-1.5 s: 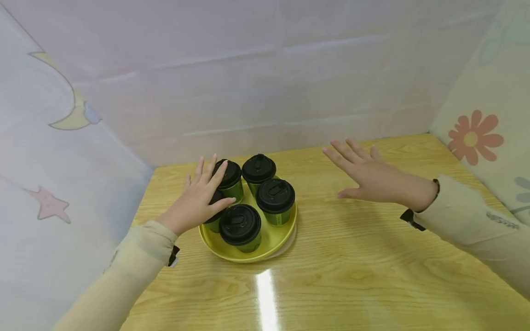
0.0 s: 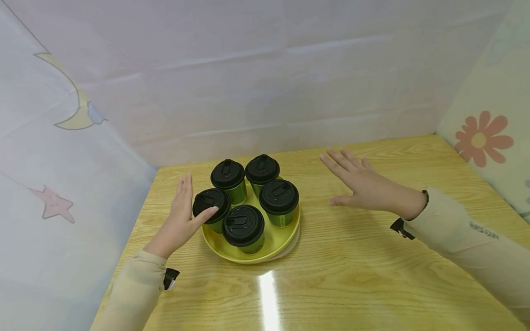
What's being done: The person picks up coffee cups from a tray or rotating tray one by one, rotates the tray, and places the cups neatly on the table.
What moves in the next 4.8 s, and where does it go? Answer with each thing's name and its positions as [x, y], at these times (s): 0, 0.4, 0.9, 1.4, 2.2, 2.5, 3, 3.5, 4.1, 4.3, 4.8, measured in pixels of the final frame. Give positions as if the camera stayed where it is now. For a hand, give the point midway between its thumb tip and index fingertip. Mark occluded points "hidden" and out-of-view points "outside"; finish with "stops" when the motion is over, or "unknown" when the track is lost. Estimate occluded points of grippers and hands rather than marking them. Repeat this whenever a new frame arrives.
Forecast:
left hand: [207, 190] [202, 196] [197, 203] [198, 210] [202, 217] [204, 221] [213, 221] [215, 224] [209, 225] stops

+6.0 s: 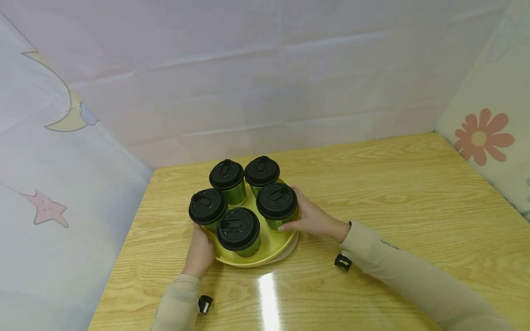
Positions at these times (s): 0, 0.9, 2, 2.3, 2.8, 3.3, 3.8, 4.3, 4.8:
green paper coffee cup with black lid: [277, 206] [279, 205] [291, 190] [295, 188] [302, 184] [307, 181] [310, 178] stops
right hand: [286, 207] [285, 206] [295, 193] [299, 191] [306, 188] [312, 184] [314, 180] stops

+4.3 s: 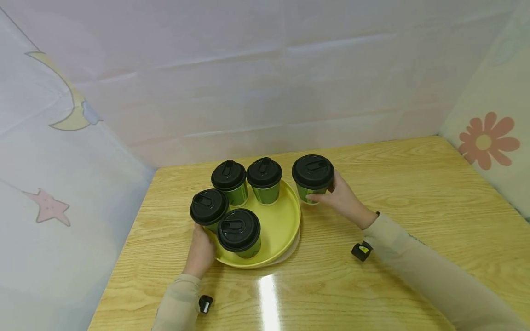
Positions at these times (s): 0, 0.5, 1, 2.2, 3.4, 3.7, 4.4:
green paper coffee cup with black lid: [312, 178] [313, 178] [314, 176] [311, 168] [311, 160] [311, 158] [308, 155]
right hand: [317, 180] [317, 179] [317, 178] [315, 168] [314, 160] [314, 157] [311, 154]

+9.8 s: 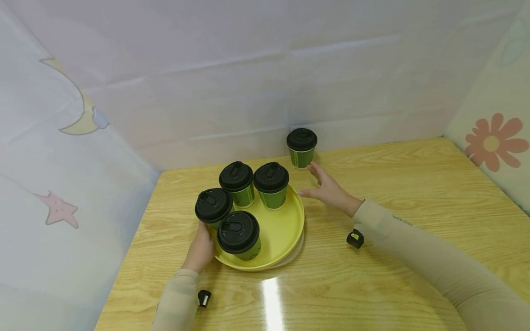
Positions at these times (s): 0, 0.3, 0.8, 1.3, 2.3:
right hand: [312, 176] [311, 177] [308, 179] [304, 181] [300, 183]

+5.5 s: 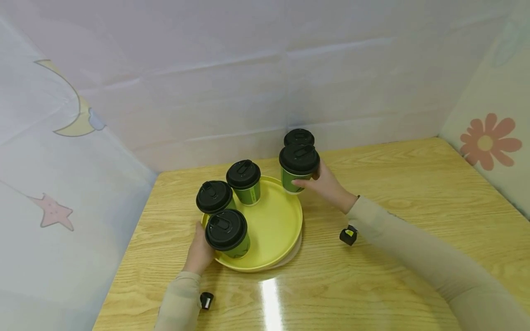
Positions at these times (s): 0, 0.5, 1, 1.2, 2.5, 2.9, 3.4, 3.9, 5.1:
right hand: [303, 166] [309, 163] [311, 166] [312, 167] [311, 170] [311, 168] [311, 168] [322, 169] [317, 170]

